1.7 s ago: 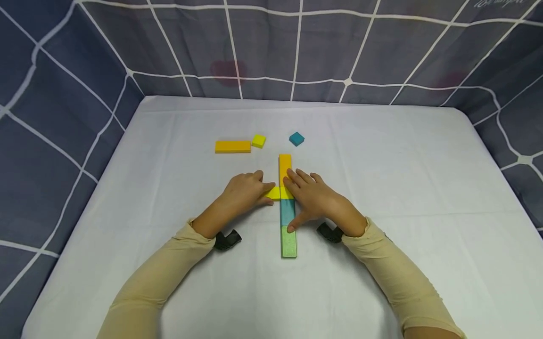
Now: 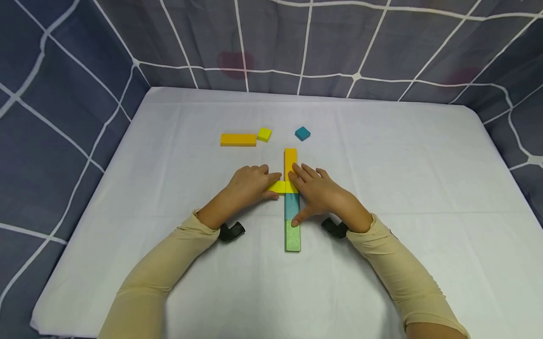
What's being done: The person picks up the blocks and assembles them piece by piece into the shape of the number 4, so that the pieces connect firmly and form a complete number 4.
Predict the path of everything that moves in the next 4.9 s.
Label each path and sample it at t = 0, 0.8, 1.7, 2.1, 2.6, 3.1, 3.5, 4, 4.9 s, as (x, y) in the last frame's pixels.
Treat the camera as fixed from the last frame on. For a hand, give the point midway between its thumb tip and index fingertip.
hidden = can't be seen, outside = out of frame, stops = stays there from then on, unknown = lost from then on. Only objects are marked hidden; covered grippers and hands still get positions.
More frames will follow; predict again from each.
small teal square block: (303, 134) (303, 134) (303, 134) (303, 134) (303, 134) (303, 134) (298, 133) (277, 132) (248, 177)
left hand: (277, 187) (278, 184) (274, 174) (275, 159) (288, 134) (301, 129) (294, 133) (274, 133) (246, 177)

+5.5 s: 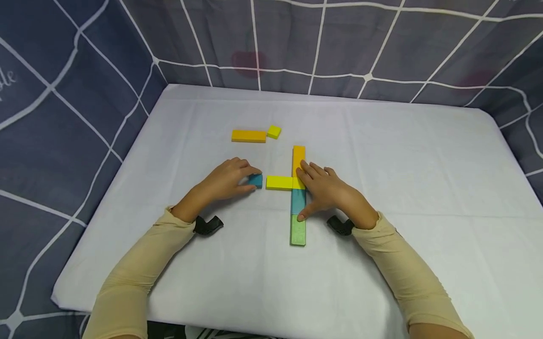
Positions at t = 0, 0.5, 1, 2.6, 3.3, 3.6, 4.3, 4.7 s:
left hand: (254, 182) (256, 181) (258, 181) (257, 182) (258, 181) (258, 178) (247, 141) (246, 144)

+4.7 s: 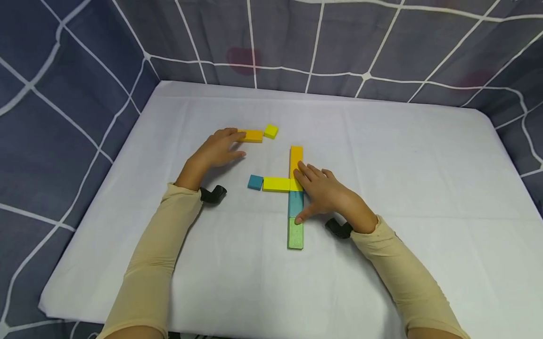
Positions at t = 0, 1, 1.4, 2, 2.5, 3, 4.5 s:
long orange block: (247, 137) (258, 149) (262, 156) stops
left hand: (242, 144) (252, 156) (257, 158) (260, 163) unknown

